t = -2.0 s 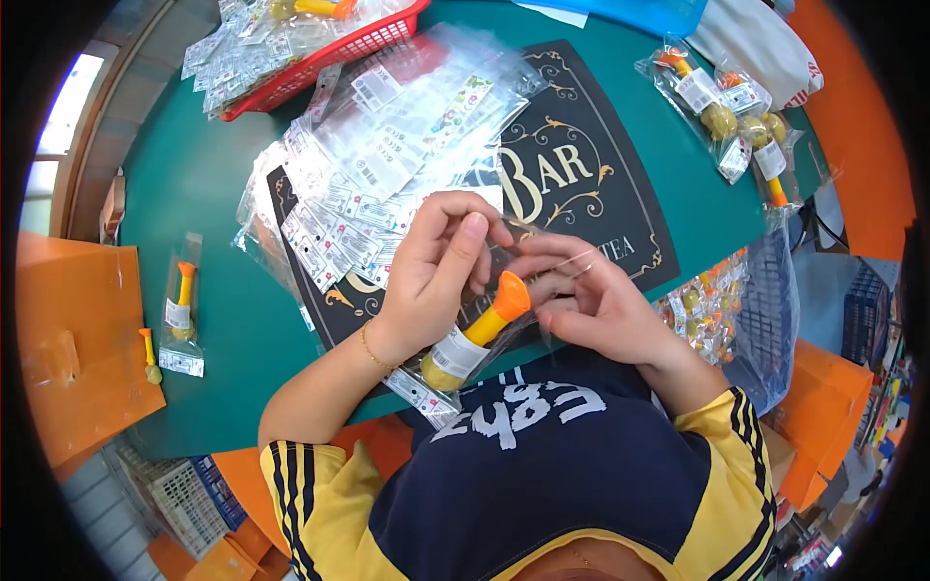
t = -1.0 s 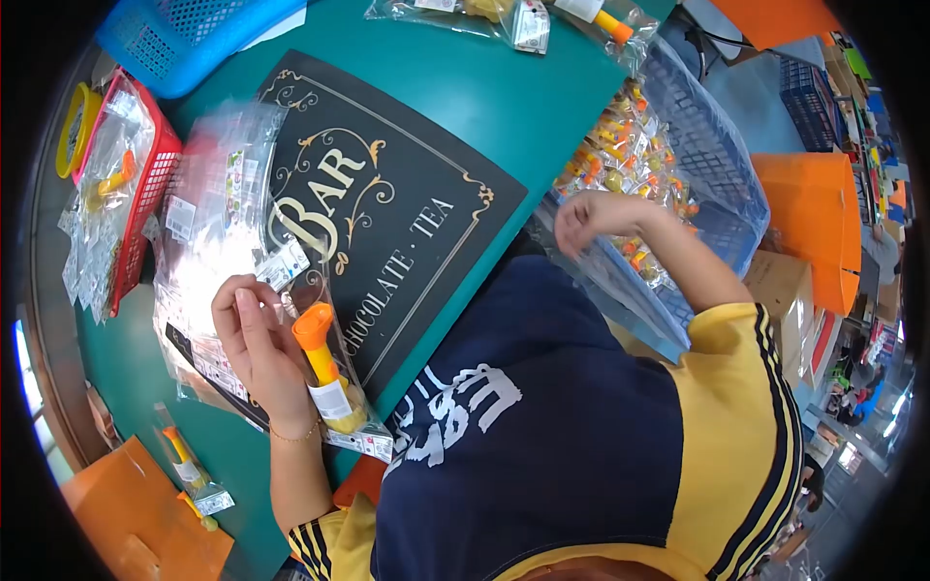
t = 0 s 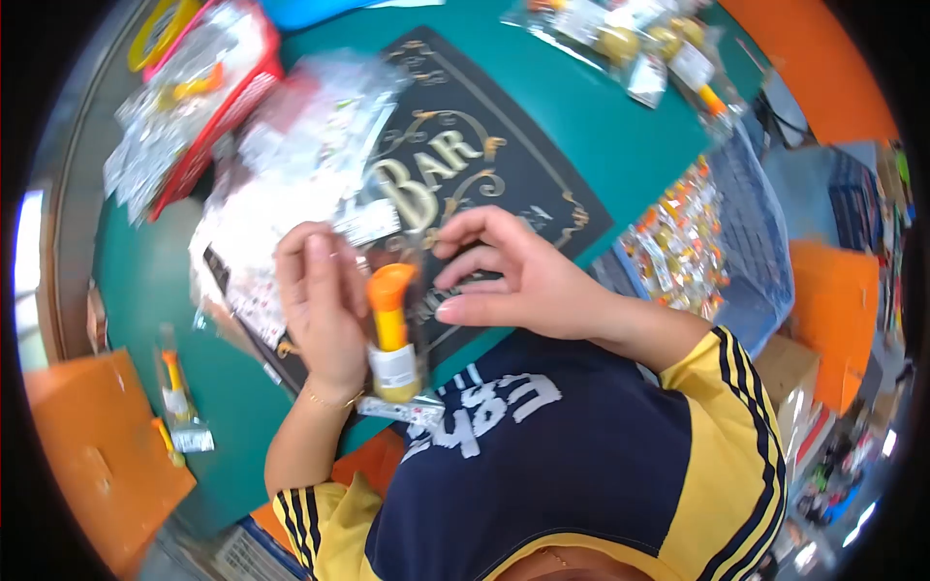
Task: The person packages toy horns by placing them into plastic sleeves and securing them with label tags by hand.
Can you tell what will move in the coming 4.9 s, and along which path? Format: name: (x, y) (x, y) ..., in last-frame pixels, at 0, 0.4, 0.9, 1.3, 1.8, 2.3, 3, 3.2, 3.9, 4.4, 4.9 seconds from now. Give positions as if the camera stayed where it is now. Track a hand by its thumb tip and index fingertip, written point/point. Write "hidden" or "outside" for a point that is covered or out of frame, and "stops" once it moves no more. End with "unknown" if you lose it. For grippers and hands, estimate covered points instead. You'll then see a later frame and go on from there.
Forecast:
yellow and orange toy horn in clear sleeve: (392, 343) (389, 340) (395, 337) (397, 338) (398, 336) (396, 329) (395, 341) (395, 343) (620, 201) (746, 227) hidden
yellow and orange toy horn in clear sleeve: (176, 392) (176, 392) (176, 392) (176, 392) (176, 392) (176, 392) (176, 392) (176, 392) (176, 392) (170, 381) (360, 351)
bunch of sleeved toy horns: (647, 46) (647, 46) (647, 46) (647, 46) (647, 46) (647, 46) (647, 46) (647, 46) (647, 46) (647, 46) (617, 35)
left hand: (315, 241)/(327, 225) (338, 246)/(364, 231) (372, 254)/(372, 252) (359, 253)/(357, 247) (351, 249)/(352, 240) (346, 249)/(364, 235) (338, 260)/(348, 276) (334, 266)/(353, 278) (174, 339)/(145, 319) (171, 378)/(162, 372) (366, 360)/(353, 331)
right hand: (454, 315)/(444, 256) (424, 290)/(422, 284) (429, 266)/(431, 261) (438, 264)/(443, 268) (437, 247)/(435, 239) (450, 251)/(438, 240) (482, 279)/(456, 286) (471, 271)/(455, 249) (628, 130)/(617, 118) (743, 200)/(747, 176) (599, 33)/outside

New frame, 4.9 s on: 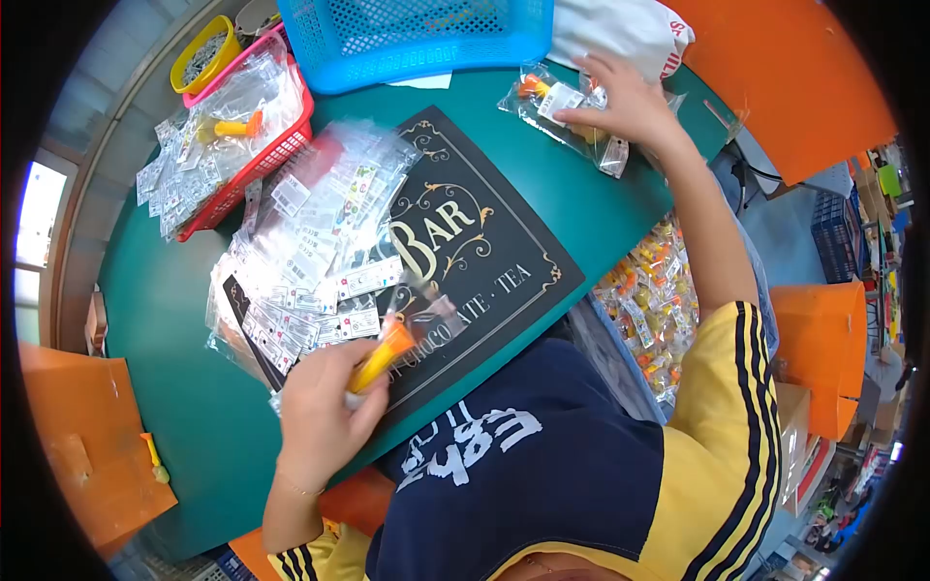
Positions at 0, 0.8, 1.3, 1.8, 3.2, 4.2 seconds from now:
yellow and orange toy horn in clear sleeve: (369, 372) (391, 358) (382, 353) (387, 360) (369, 382) (401, 369)
left hand: (374, 378)/(367, 351) (398, 376)/(363, 337) (387, 370)/(355, 317) (394, 378)/(372, 320) (352, 423)/(320, 357) (395, 375)/(406, 327)
right hand: (573, 116)/(592, 70) (574, 239)/(559, 222) (422, 294)/(408, 300) (418, 318)/(411, 316) (417, 338)/(404, 338) (426, 345)/(408, 316)

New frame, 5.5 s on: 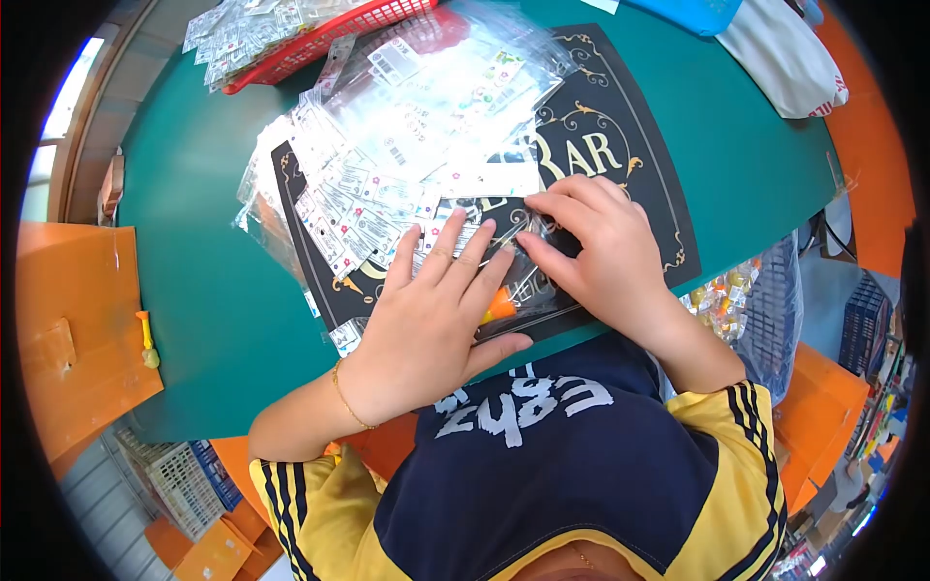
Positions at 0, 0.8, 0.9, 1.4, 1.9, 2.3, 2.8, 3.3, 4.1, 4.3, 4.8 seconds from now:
yellow and orange toy horn in clear sleeve: (491, 309) (456, 321) (457, 320) (462, 325) (484, 305) (497, 319) (506, 335) (483, 324) (487, 328) (487, 337) (486, 342)
left hand: (517, 339)/(505, 254) (519, 225)/(517, 217) (515, 221)/(516, 215) (509, 226)/(508, 220) (461, 178)/(474, 183) (476, 178)/(491, 189) (510, 197)/(525, 196) (482, 196)/(496, 184) (467, 195)/(477, 179) (473, 202)/(484, 187) (483, 205)/(494, 195)
right hand: (536, 239)/(540, 212) (547, 229)/(552, 214) (544, 227)/(547, 211) (572, 215)/(572, 203) (726, 345)/(719, 335) (681, 347)/(680, 341) (573, 275)/(557, 264) (538, 246)/(528, 231) (593, 295)/(563, 224) (582, 323)/(558, 299) (578, 316)/(557, 302)

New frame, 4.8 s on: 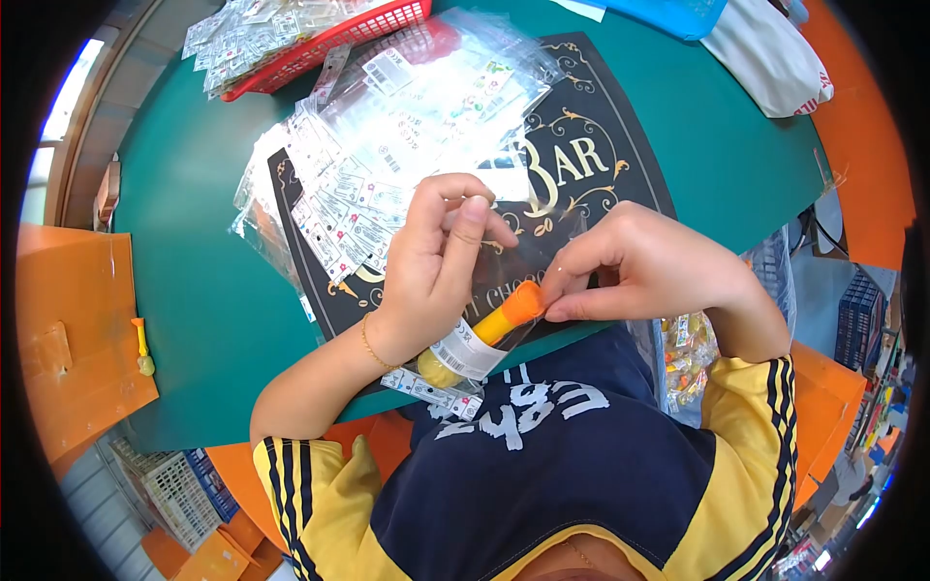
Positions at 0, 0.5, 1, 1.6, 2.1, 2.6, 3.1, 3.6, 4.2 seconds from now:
yellow and orange toy horn in clear sleeve: (480, 340) (471, 326) (501, 326) (481, 321) (487, 308) (487, 312) (492, 303) (502, 301) (494, 299)
left hand: (474, 207)/(485, 197) (467, 201)/(479, 194) (471, 202)/(480, 197) (452, 205)/(460, 188) (445, 199)/(449, 183) (449, 204)/(453, 185) (489, 211)/(497, 210) (487, 213)/(491, 207) (462, 198)/(472, 199)
right hand: (568, 312)/(548, 300) (553, 288)/(533, 275) (554, 304)/(555, 300) (548, 263)/(554, 243) (560, 240)/(567, 241) (542, 237)/(539, 232) (549, 232)/(548, 227) (559, 230)/(557, 213) (571, 231)/(546, 224)

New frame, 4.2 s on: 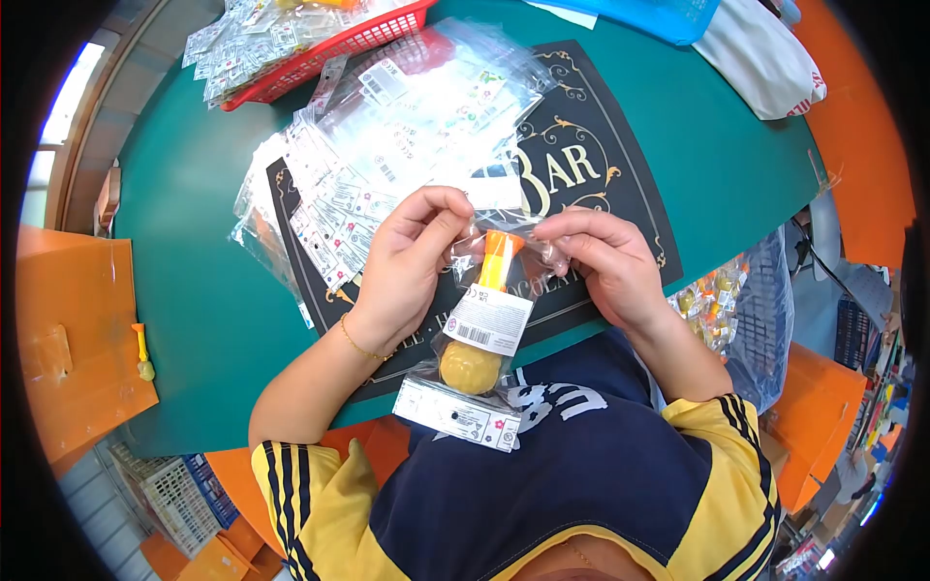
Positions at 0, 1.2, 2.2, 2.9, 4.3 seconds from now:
yellow and orange toy horn in clear sleeve: (488, 305) (497, 308) (335, 515) (366, 516) (658, 259)
left hand: (454, 207)/(465, 207) (497, 228)/(521, 218) (296, 512)/(298, 504) (258, 512)/(242, 517) (597, 433)/(624, 353)
right hand: (561, 238)/(537, 231) (556, 285)/(564, 278) (537, 255)/(529, 238) (550, 263)/(542, 245) (717, 320)/(714, 259)

